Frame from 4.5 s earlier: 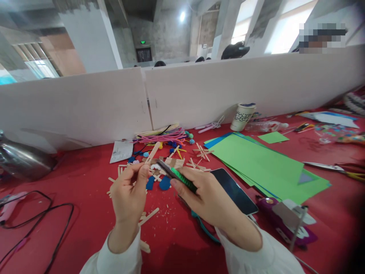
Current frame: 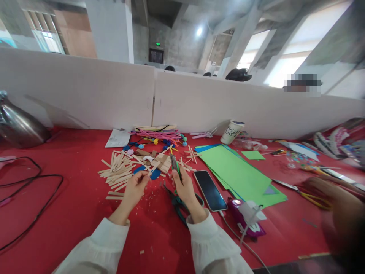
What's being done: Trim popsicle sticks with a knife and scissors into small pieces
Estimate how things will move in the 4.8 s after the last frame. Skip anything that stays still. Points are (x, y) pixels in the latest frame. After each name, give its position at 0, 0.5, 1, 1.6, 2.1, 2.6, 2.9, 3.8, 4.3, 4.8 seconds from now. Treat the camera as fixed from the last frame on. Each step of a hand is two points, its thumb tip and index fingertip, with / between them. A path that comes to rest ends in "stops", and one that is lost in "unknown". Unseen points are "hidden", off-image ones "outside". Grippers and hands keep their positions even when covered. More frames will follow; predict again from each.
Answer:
green utility knife: (176, 167) (163, 183) (158, 189) (159, 190) (156, 192) (151, 199) (156, 202) (158, 193) (157, 194) (160, 192)
notched popsicle stick: (154, 167) (144, 167) (145, 170) (141, 170) (143, 173) (140, 170) (143, 170) (145, 170) (148, 171) (151, 171)
left hand: (150, 174)/(149, 176) (147, 175)/(145, 176) (145, 178)/(145, 179) (147, 177)/(143, 179) (145, 179)/(145, 179) (145, 180)/(143, 180) (145, 177)/(143, 178) (146, 180)/(144, 183) (147, 180)/(147, 184) (148, 180)/(149, 183)
right hand: (173, 171)/(172, 167) (162, 187)/(157, 173) (159, 193)/(152, 177) (158, 195)/(153, 177) (157, 197)/(151, 178) (149, 198)/(151, 181) (154, 193)/(153, 178) (158, 197)/(153, 180) (159, 197)/(153, 180) (162, 195)/(155, 179)

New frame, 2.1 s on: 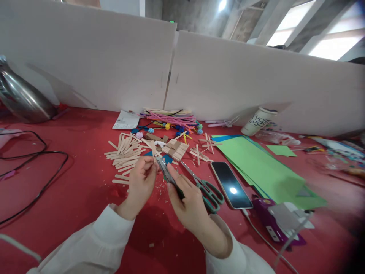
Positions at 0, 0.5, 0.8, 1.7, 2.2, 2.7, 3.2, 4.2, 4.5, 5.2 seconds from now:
green utility knife: (171, 180) (165, 188) (171, 191) (173, 182) (172, 182) (175, 180) (194, 169) (176, 175) stops
notched popsicle stick: (155, 156) (151, 153) (154, 153) (157, 154) (160, 155) (163, 156) (167, 158) (159, 152) (162, 153) (165, 160)
left hand: (157, 164)/(156, 164) (157, 165)/(154, 165) (156, 162)/(154, 163) (158, 165)/(156, 168) (159, 165)/(158, 169) (160, 166)/(161, 169) (165, 168)/(161, 173) (153, 159)/(154, 163) (155, 161)/(156, 165) (159, 165)/(159, 169)
right hand: (172, 185)/(166, 163) (163, 186)/(164, 166) (169, 181)/(167, 163) (174, 186)/(167, 165) (175, 186)/(167, 166) (178, 184)/(169, 165) (185, 169)/(185, 164) (174, 179)/(170, 171) (173, 180)/(170, 176) (183, 185)/(177, 176)

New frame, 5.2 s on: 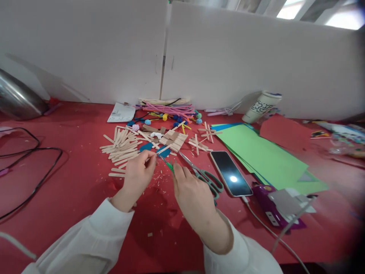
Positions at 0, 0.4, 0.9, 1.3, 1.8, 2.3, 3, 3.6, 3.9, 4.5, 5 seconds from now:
green utility knife: (171, 167) (174, 167) (172, 166) (170, 167) (189, 157) (191, 158) (175, 165) (175, 167) (178, 166) (183, 160) (153, 199)
notched popsicle stick: (160, 151) (157, 147) (159, 150) (159, 150) (172, 156) (172, 168) (158, 145) (160, 148) (161, 147) (118, 128) (111, 128)
left hand: (154, 156)/(155, 161) (150, 153)/(151, 158) (154, 155)/(153, 161) (152, 156)/(152, 162) (163, 159)/(160, 167) (168, 165)/(171, 181) (154, 151)/(156, 160) (155, 153)/(154, 162) (156, 155)/(156, 157) (121, 138)/(120, 142) (112, 136)/(113, 138)
right hand: (180, 176)/(174, 167) (170, 173)/(173, 179) (176, 172)/(173, 165) (176, 172)/(171, 164) (185, 153)/(183, 157) (180, 158)/(178, 160) (169, 167)/(175, 176) (169, 167)/(175, 178) (169, 167)/(176, 175) (178, 162)/(180, 153) (191, 154)/(192, 149)

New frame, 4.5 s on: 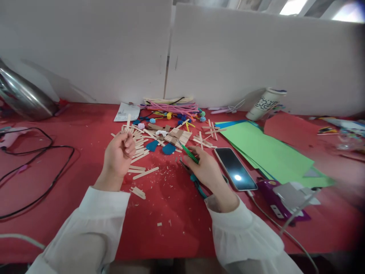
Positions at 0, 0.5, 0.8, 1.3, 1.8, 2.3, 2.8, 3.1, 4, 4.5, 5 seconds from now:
green utility knife: (190, 155) (164, 191) stops
notched popsicle stick: (128, 126) (122, 126) (118, 128) (151, 138) (152, 138) (154, 139) (153, 140) (150, 140) (160, 142) (161, 144) (169, 148)
plain popsicle stick: hidden hidden hidden hidden hidden hidden hidden hidden (177, 141) (172, 146) (166, 151)
gray-green scissors: (215, 169) (215, 169) (215, 169) (215, 169) (215, 169) (214, 175) (224, 163) stops
rounded blue felt piece: (169, 149) (169, 149) (169, 149) (169, 149) (169, 149) (169, 149) (166, 149) (182, 148) hidden hidden (188, 149)
left hand: (131, 135)/(130, 138) (123, 133)/(124, 135) (121, 134)/(121, 134) (149, 144)/(152, 147) (151, 144)/(153, 147) (154, 145)/(155, 149) (153, 146)/(153, 149) (150, 145)/(151, 149) (160, 149)/(158, 150) (161, 150)/(159, 148) (169, 155)/(164, 154)
right hand: (184, 158)/(185, 150) (197, 150)/(197, 145) (174, 170)/(174, 160) (192, 159)/(195, 154) (217, 147)/(215, 144) (187, 169)/(191, 166) (163, 170)/(162, 156) (188, 145)/(183, 144) (177, 151)/(181, 150) (175, 153)/(176, 155) (172, 157)/(170, 160)

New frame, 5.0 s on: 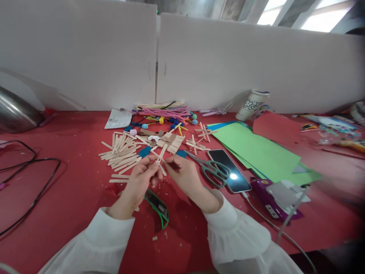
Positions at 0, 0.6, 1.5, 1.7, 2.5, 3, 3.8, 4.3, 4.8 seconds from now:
notched popsicle stick: (161, 155) (160, 155) (158, 150) (158, 149) (157, 152) (151, 154) (150, 149) (155, 150) (148, 152)
plain popsicle stick: (159, 158) (151, 160) (153, 157) (153, 158) (155, 160) (150, 161) (146, 157) (158, 149) (152, 154)
crossed wooden stick piece: (195, 145) (195, 145) (196, 141) (193, 140) (170, 151) (166, 153) (172, 160) (174, 169) (173, 170)
left hand: (161, 163)/(157, 161) (161, 160)/(162, 160) (159, 156)/(158, 157) (159, 156)/(157, 158) (154, 157)/(158, 158) (148, 158)/(152, 158) (148, 154)/(146, 155) (153, 157)/(152, 156) (147, 158)/(145, 159)
right hand: (165, 164)/(164, 168) (166, 164)/(162, 167) (201, 145)/(198, 146) (196, 143)/(194, 143) (178, 154)/(177, 154) (174, 157)/(174, 158) (180, 157)/(177, 156) (169, 162)/(168, 167) (169, 166)/(170, 173)

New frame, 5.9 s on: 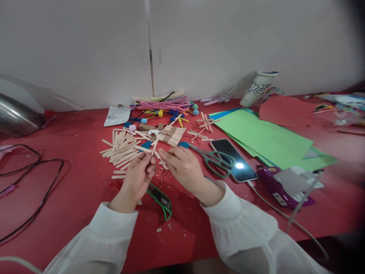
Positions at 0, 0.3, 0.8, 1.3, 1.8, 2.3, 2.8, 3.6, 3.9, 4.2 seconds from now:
notched popsicle stick: (154, 148) (154, 146) (146, 144) (144, 144) (142, 143) (141, 142) stops
plain popsicle stick: (148, 151) (148, 150) (143, 146) (143, 147) (142, 148) (141, 147) stops
crossed wooden stick piece: (165, 163) (165, 163) (173, 162) (169, 153) (169, 149) (171, 148) (172, 147) (170, 148) (170, 149) (171, 151)
left hand: (155, 154)/(149, 158) (153, 154)/(147, 158) (146, 152)/(143, 151) (143, 151)/(141, 152) (142, 150)/(139, 154) stops
right hand: (165, 157)/(158, 151) (163, 159)/(157, 151) (180, 158)/(178, 157) (173, 156)/(178, 157) (174, 149)/(177, 152) (175, 147)/(178, 149) (177, 145)/(179, 147) (175, 147)/(176, 149) stops

